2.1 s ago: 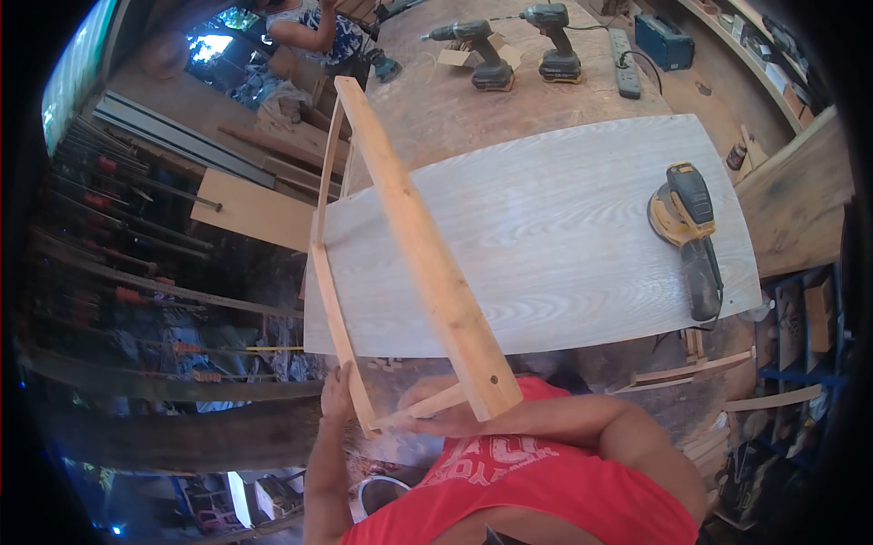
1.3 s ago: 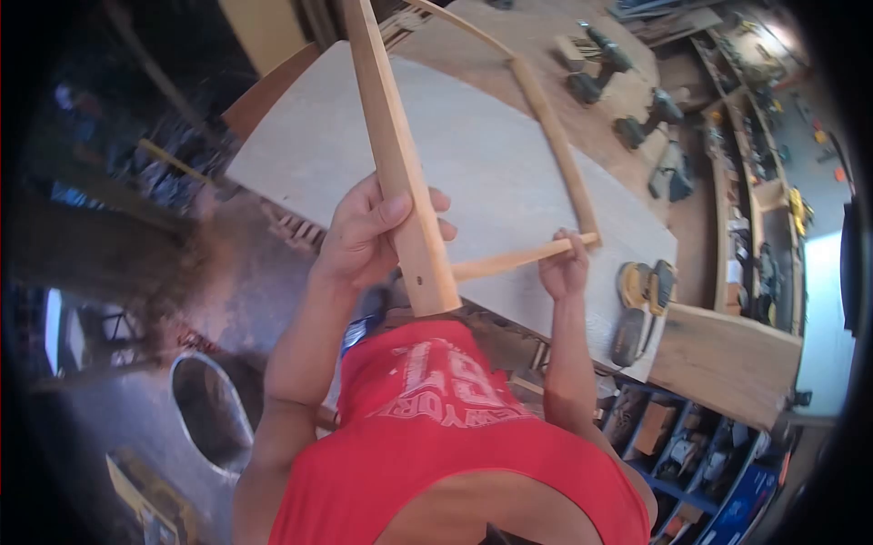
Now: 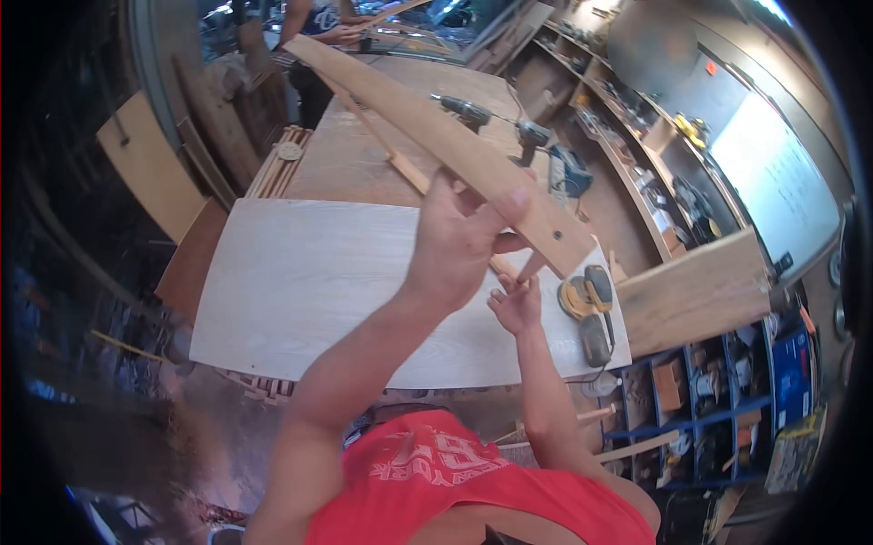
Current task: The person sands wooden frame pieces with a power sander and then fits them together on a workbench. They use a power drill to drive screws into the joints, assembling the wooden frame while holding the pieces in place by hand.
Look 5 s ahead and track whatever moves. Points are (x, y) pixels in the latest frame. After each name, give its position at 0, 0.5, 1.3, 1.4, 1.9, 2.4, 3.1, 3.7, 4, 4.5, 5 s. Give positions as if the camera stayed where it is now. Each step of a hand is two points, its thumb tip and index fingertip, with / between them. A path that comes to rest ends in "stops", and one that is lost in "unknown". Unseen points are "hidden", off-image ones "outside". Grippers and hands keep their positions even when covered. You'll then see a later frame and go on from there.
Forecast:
wooden frame: (436, 134) (416, 140) (371, 186) (360, 203) (423, 248) (419, 246) (113, 170) (288, 44) (319, 63) (336, 63) (429, 56)
gray Lotus impact driver with long bit: (529, 140) (529, 140) (529, 140) (529, 140) (529, 140) (529, 140) (529, 140) (529, 140) (529, 140) (530, 148) (618, 153)
left hand: (519, 190)/(497, 158) (489, 209)/(470, 178) (454, 289)/(442, 245) (464, 336)/(463, 280) (372, 324)/(412, 296) (374, 320)/(414, 303) (184, 67)/(174, 89) (253, 75)/(291, 29) (259, 59)/(299, 39) (308, 66)/(335, 23) (448, 106)/(449, 52)
right hand: (534, 269)/(505, 271) (522, 274)/(499, 272) (498, 274)/(483, 263) (518, 284)/(496, 277) (568, 273)/(558, 275) (538, 285)/(528, 287) (330, 354)/(321, 353) (520, 196)/(530, 195) (531, 160)/(547, 151) (522, 156)/(531, 154) (610, 158)/(613, 151)

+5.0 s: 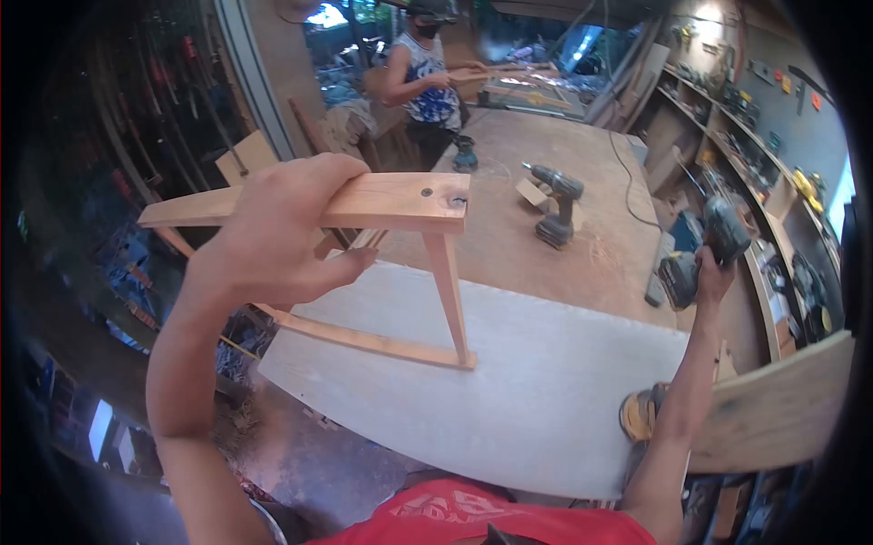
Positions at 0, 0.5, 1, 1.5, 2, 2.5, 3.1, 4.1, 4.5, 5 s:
wooden frame: (321, 202) (308, 457) (397, 438) (429, 448) (436, 447) (436, 446) (435, 445) (434, 444) stops
gray Lotus impact driver with long bit: (712, 241) outside outside (464, 536) (461, 527) (460, 525) (459, 524) (455, 531) (453, 537) (450, 541)
black screw: hidden hidden hidden hidden hidden hidden hidden (487, 454) (487, 458) (479, 473)
left hand: (347, 252)/(355, 184) (348, 495)/(370, 483) (457, 470)/(473, 460) (545, 441)/(555, 427) (545, 451)/(562, 430) (543, 452)/(561, 429) (540, 453)/(561, 428) (539, 452)/(561, 427) (531, 462)/(544, 454) (485, 486)/(492, 492)
right hand: (702, 249)/(708, 238) outside/(642, 544) outside (458, 536)/(473, 525) (455, 525)/(470, 517) (455, 522)/(469, 514) (455, 520)/(466, 512) (449, 527)/(462, 521) (446, 532)/(463, 525) (439, 537)/(458, 529)

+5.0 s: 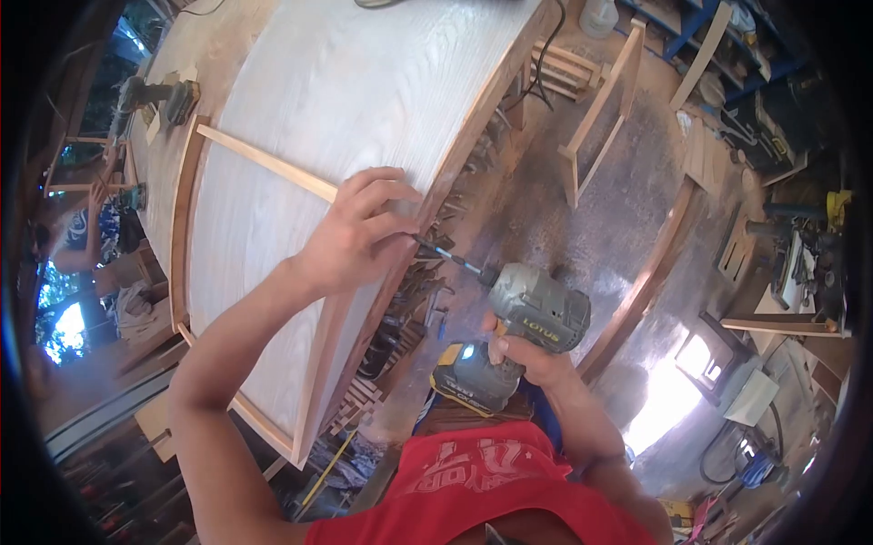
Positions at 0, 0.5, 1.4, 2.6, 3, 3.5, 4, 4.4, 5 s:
wooden frame: (327, 334) (327, 334) (327, 334) (327, 334) (344, 321) (345, 321) (349, 321) (350, 316) (343, 328)
gray Lotus impact driver with long bit: (525, 320) (606, 281) (431, 18) (408, 62) stops
gray cordless drill with short silver bit: (153, 95) (153, 95) (145, 100) (517, 312) (488, 304) (489, 296) (491, 302) (494, 301) (565, 325)
black screw: (412, 237) (350, 97) (290, 142) stops
left hand: (402, 242)/(411, 231) (330, 119)/(327, 108) (133, 119)/(124, 103) (327, 137)/(327, 125) (347, 182)/(347, 164) (345, 188)/(341, 187) (344, 191)/(334, 191) stops
right hand: (500, 347)/(498, 305) (539, 310)/(552, 252) (383, 12)/(374, 20) (533, 366)/(528, 284) (495, 341)/(484, 299) (486, 332)/(478, 289) (478, 329)/(480, 283) (483, 318)/(482, 277) (537, 363)/(555, 296)

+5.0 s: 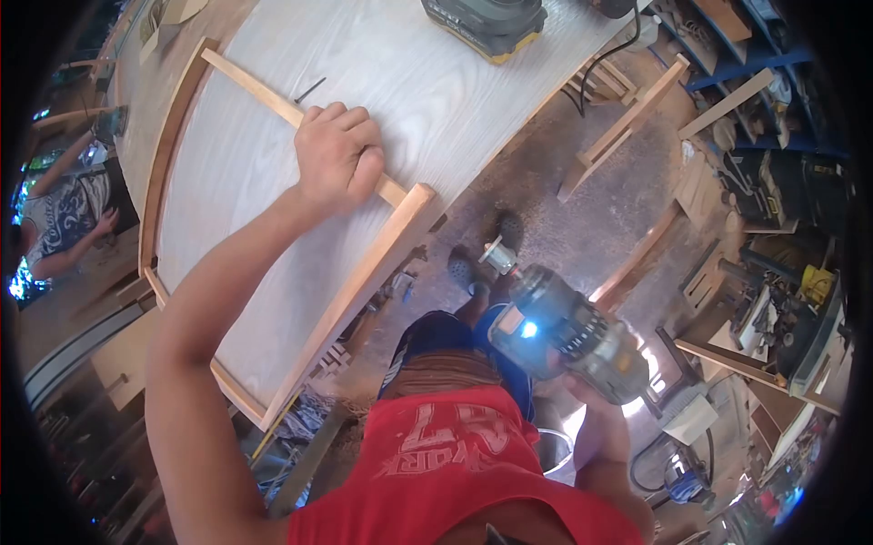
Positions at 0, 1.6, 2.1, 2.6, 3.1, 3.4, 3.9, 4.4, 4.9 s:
wooden frame: (344, 302) (334, 291) (334, 291) (334, 291) (334, 291) (334, 291) (334, 291) (334, 291) (322, 283)
gray Lotus impact driver with long bit: (484, 23) (637, 302) (562, 378) (563, 381) (568, 374) (559, 363) (532, 336) (528, 327) (519, 312)
gray cordless drill with short silver bit: (566, 334) outside stops
black screw: (310, 90) (403, 228) (492, 279) (492, 276) (477, 259) (474, 244) (422, 230) (414, 220) (397, 208)
left hand: (372, 157)/(368, 155) (364, 226)/(387, 199) (495, 278)/(515, 265) (507, 297)/(525, 284) (494, 269)/(508, 253) (499, 265)/(510, 248) (449, 247)/(461, 228) (445, 244)/(453, 226) (358, 137)/(358, 146)
right hand: (542, 368)/(565, 308) (597, 292)/(596, 268) (553, 379)/(552, 352) (563, 374)/(553, 347) (565, 370)/(557, 339) (561, 359)/(550, 325) (547, 340)/(523, 300) (540, 332)/(518, 292) (526, 320)/(516, 291)

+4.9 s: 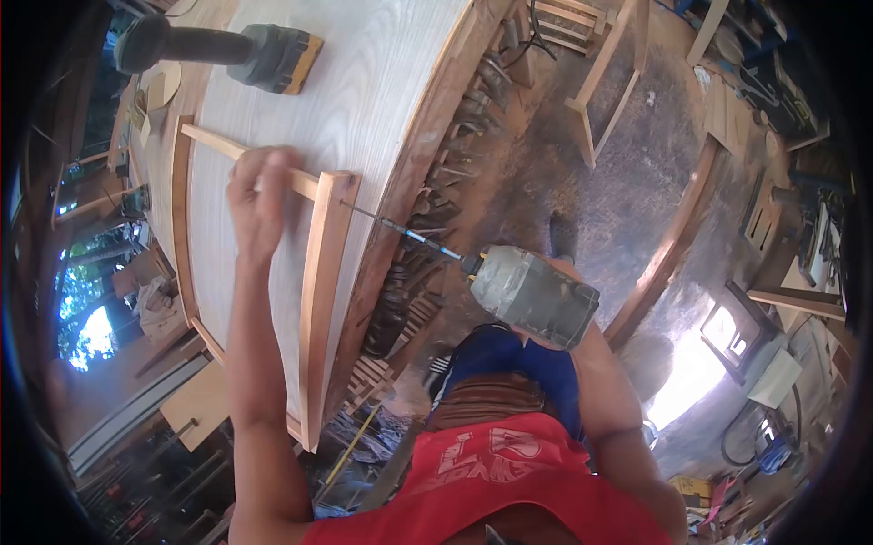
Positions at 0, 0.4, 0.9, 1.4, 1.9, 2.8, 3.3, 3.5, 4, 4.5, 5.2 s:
wooden frame: (318, 300) (314, 302) (318, 305) (320, 313) (323, 312) (324, 316) (323, 315) (322, 317) (347, 294) (298, 242) (289, 249)
gray Lotus impact driver with long bit: (532, 293) (527, 288) (529, 291) (531, 306) (536, 300) (496, 274) (500, 280) (552, 314) (679, 345) (703, 338) (561, 394)
left hand: (273, 155)/(284, 163) (315, 157)/(308, 173) (362, 215)/(346, 176) (358, 242)/(345, 183) (356, 241)/(342, 185) (347, 242)/(344, 189) (352, 236)/(341, 183) (337, 233)/(341, 181) (319, 398)/(311, 399) (285, 357)/(282, 371) (253, 375)/(266, 372)
right hand: (521, 300)/(505, 267) (520, 307)/(504, 268) (543, 278)/(505, 260) (515, 317)/(501, 271) (524, 316)/(505, 268) (483, 294)/(464, 236) (491, 305)/(469, 240) (534, 311)/(522, 277) (652, 364)/(661, 334) (680, 368)/(689, 337) (543, 415)/(533, 395)

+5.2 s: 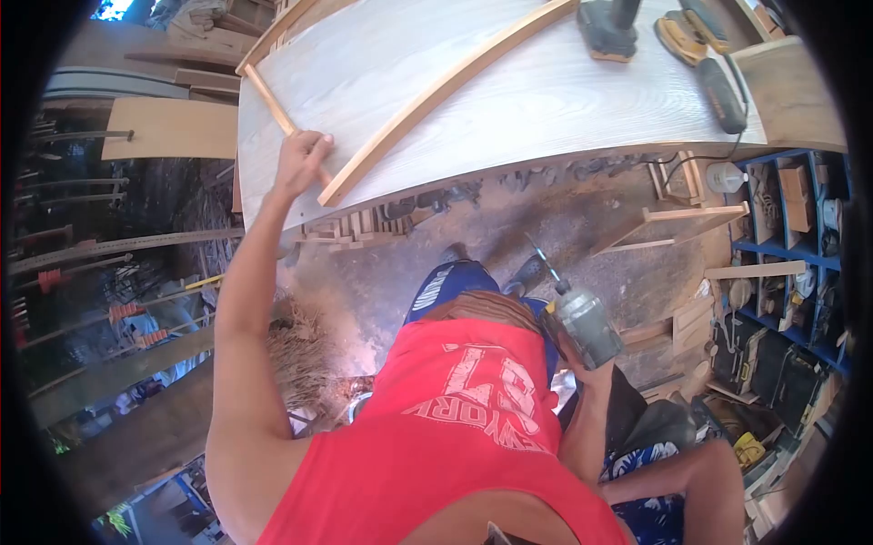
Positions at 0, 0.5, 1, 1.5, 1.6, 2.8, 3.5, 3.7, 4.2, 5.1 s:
wooden frame: (430, 90) (403, 125) (400, 126) (400, 127) (400, 126) (400, 122) (401, 124) (398, 128) (400, 124) (422, 71)
gray Lotus impact driver with long bit: (584, 327) (420, 272) (413, 264) (409, 265) (407, 267) (414, 255) (412, 254) (411, 254) (408, 256) (547, 407)
left hand: (330, 131)/(329, 140) (359, 143)/(348, 150) (361, 146)/(349, 152) (363, 144)/(349, 154) (363, 145)/(348, 154) (359, 146)/(347, 155) (363, 145)/(351, 157) (362, 144)/(351, 157) (359, 143)/(354, 156) (269, 144)/(252, 123)
right hand: (557, 336)/(568, 317) (400, 284)/(406, 253) (396, 275)/(402, 246) (394, 276)/(396, 246) (392, 280)/(397, 243) (398, 269)/(404, 229) (405, 255)/(404, 225) (404, 254)/(403, 224) (405, 252)/(402, 223) (527, 401)/(539, 393)

